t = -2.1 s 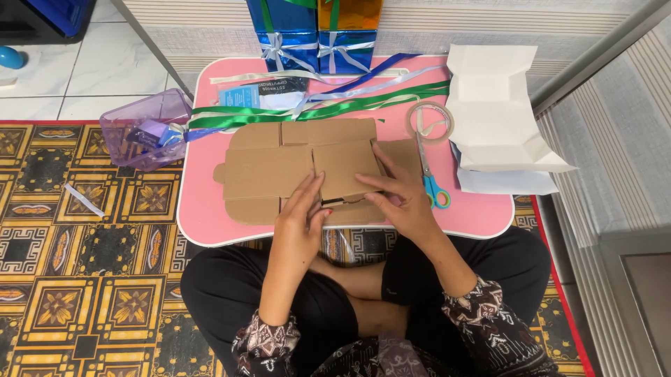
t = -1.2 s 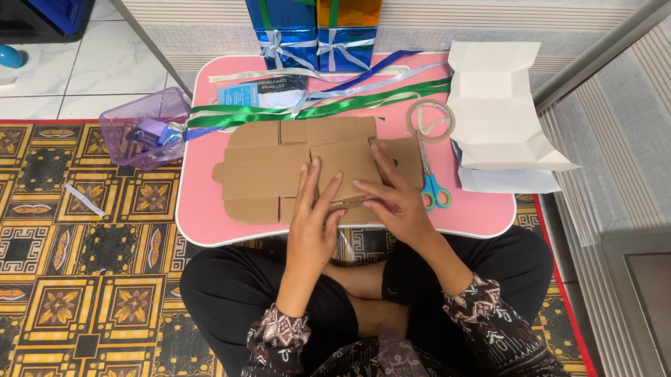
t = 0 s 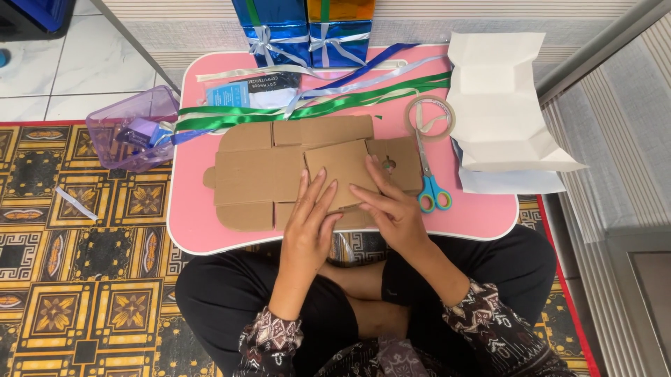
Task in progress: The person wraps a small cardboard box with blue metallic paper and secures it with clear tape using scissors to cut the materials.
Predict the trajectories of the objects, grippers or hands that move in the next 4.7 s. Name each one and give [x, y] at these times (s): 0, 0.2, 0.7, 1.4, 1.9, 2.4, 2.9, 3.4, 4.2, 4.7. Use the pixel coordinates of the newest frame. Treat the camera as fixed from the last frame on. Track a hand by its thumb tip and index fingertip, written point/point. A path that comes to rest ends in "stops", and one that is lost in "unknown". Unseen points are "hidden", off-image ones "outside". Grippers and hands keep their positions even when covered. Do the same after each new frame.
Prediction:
small brown cardboard box: [339, 174] [341, 174] [338, 171] [337, 167] [341, 176] [332, 178] [337, 176] [359, 171] [365, 179] [347, 174]
left hand: [342, 213]/[338, 184] [342, 210]/[334, 181] [326, 192]/[299, 149] [318, 189]/[298, 143] [336, 188]/[300, 159] [287, 167]/[310, 152] [294, 162]/[317, 154] [332, 194]/[319, 157] [345, 201]/[321, 139] [331, 197]/[315, 150]
right hand: [358, 202]/[348, 187] [364, 196]/[359, 175] [352, 195]/[374, 152] [360, 192]/[373, 147] [352, 213]/[365, 182] [380, 200]/[409, 159] [375, 193]/[376, 159] [392, 200]/[397, 151] [392, 198]/[421, 128] [383, 201]/[405, 132]

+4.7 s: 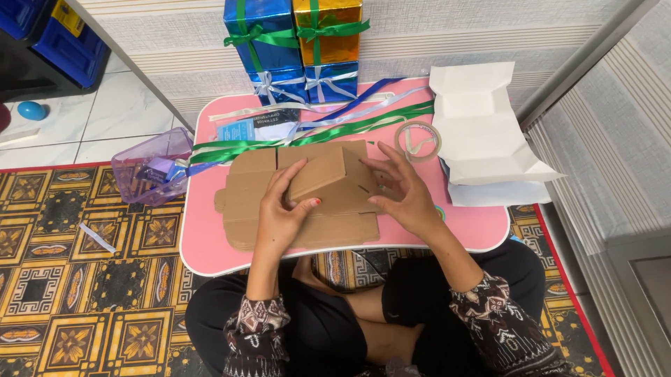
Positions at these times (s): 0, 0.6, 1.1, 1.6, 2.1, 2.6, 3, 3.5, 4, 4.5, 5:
small brown cardboard box: [333, 180] [336, 189] [336, 210] [344, 197] [329, 197] [327, 197] [325, 198] [326, 197] [324, 196] [369, 178] [397, 189]
blue metallic paper sheet with white back: [480, 123] [480, 123] [480, 123] [480, 123] [480, 123] [480, 123] [480, 123] [464, 130] [501, 133] [483, 144] [461, 146]
white-backed wrapping paper sheet: [497, 194] [497, 194] [497, 194] [497, 194] [497, 194] [497, 194] [497, 194] [497, 194] [414, 160] [423, 169] [401, 158]
left hand: [321, 201]/[306, 161] [318, 214]/[297, 181] [301, 204]/[308, 194] [323, 218]/[309, 184] [309, 214]/[300, 202] [306, 208]/[299, 204] [302, 207]/[296, 204] [303, 208]/[299, 206] [300, 209]/[298, 203] [346, 198]/[355, 182] [373, 199]/[381, 198]
right hand: [367, 203]/[381, 142] [358, 209]/[384, 143] [369, 227]/[362, 234] [364, 198]/[372, 164] [347, 178]/[351, 170] [399, 203]/[395, 175] [470, 203]/[462, 196] [501, 155]/[492, 149] [526, 104]/[524, 99] [499, 123]/[496, 117] [473, 132]/[471, 127]

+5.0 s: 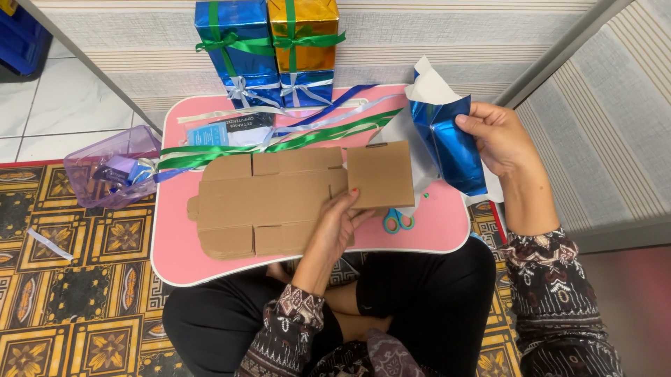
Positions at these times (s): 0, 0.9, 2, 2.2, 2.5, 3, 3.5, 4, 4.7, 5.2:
small brown cardboard box: [380, 176] [393, 187] [297, 233] [295, 209] [274, 157] [281, 161] [282, 161] [278, 159] [281, 159] [287, 161]
blue metallic paper sheet with white back: [445, 133] [436, 94] [282, 151] [273, 150] [281, 182] [264, 173] stops
white-backed wrapping paper sheet: [413, 157] [413, 157] [413, 157] [413, 157] [413, 157] [413, 140] [412, 137] [449, 147] [414, 148] [413, 151]
left hand: [357, 186]/[363, 184] [375, 202]/[384, 197] [276, 254]/[282, 234] [272, 234]/[279, 212] [261, 179]/[262, 172] [268, 177]/[267, 173] [269, 177]/[267, 174] [267, 176]/[262, 171] [271, 175]/[265, 170] [264, 173]/[272, 174]
right hand: [454, 120]/[452, 115] [473, 61]/[472, 43] [346, 179]/[315, 169] [324, 184]/[317, 176] [313, 212]/[313, 204] [387, 138]/[384, 122] [359, 129]/[356, 104] [408, 105]/[407, 85] [431, 125]/[442, 105] [357, 143]/[361, 118]

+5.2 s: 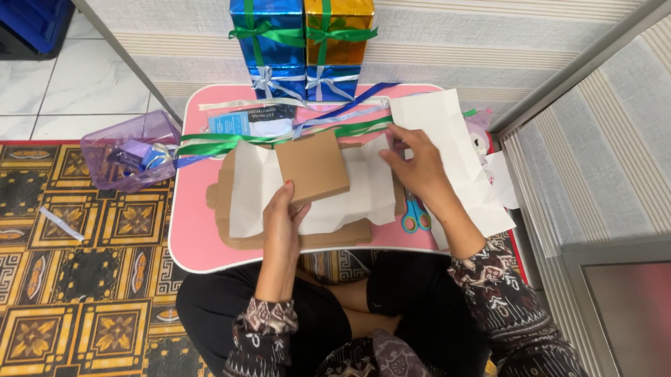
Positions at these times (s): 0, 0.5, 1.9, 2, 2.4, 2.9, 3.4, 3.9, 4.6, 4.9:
small brown cardboard box: [312, 168] [302, 172] [314, 179] [314, 182] [309, 183] [312, 184] [314, 185] [318, 185] stops
blue metallic paper sheet with white back: [312, 191] [312, 191] [312, 191] [312, 191] [303, 184] [297, 188] [298, 188] [305, 187] [301, 181] [307, 178]
left hand: [290, 179]/[295, 179] [282, 176]/[278, 180] [286, 182]/[285, 174] [252, 164]/[253, 159] [250, 182]/[241, 176] [255, 172]/[254, 160] [235, 174]/[260, 162] [242, 177]/[262, 160] [275, 185]/[286, 162] [282, 190]/[293, 165]
right hand: [384, 152]/[390, 126] [379, 159]/[380, 126] [336, 179]/[337, 146] [338, 179]/[339, 148] [315, 213]/[305, 156] [321, 213]/[309, 168] [323, 216]/[308, 168] [331, 214]/[316, 169] [326, 217]/[322, 152] [320, 222]/[326, 141]

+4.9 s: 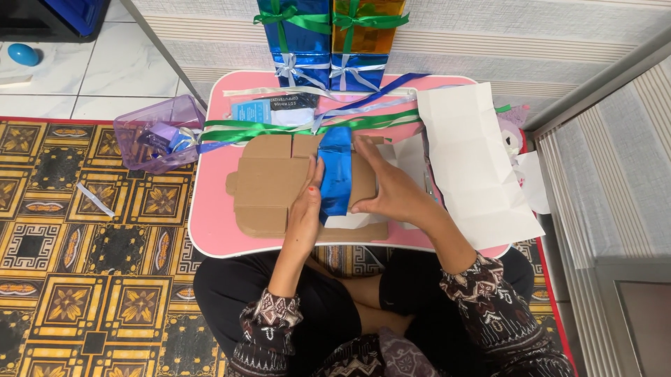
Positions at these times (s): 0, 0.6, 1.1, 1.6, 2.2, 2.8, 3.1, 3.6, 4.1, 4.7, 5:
small brown cardboard box: [349, 182] [350, 178] [354, 171] [353, 169] [363, 173] stops
blue metallic paper sheet with white back: [340, 176] [342, 175] [350, 170] [352, 166] [363, 170] [363, 168] [359, 165] [361, 166] [361, 165] [361, 171] [358, 171]
left hand: [310, 184]/[321, 158] [325, 198]/[331, 155] [337, 190]/[342, 150] [338, 188]/[341, 149] [349, 189]/[348, 150] [346, 187]/[348, 148] [347, 189]/[349, 148] [348, 189]/[348, 149] [348, 188]/[347, 148] [341, 187]/[333, 140] [340, 189]/[341, 162]
right hand: [345, 217]/[356, 135] [348, 211]/[358, 131] [353, 209]/[366, 126] [412, 162]/[439, 120] [456, 169]/[430, 152] [441, 170]/[404, 154] [430, 174]/[401, 152] [380, 198]/[386, 156] [372, 205]/[370, 162] [372, 182]/[364, 162] [371, 184]/[363, 155]

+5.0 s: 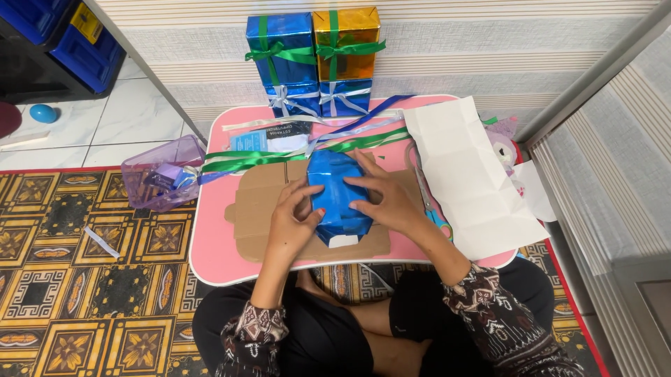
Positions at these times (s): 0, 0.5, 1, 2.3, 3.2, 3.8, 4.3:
left hand: [322, 213]/[321, 187] [323, 207]/[329, 185] [324, 206]/[328, 185] [320, 209]/[330, 188] [312, 211]/[333, 199] [304, 213]/[332, 197] [304, 211]/[332, 199]
right hand: [350, 206]/[341, 179] [344, 200]/[334, 176] [337, 198]/[339, 164] [339, 184]/[345, 143] [340, 212]/[335, 182] [430, 166]/[425, 149] [428, 165]/[421, 160]

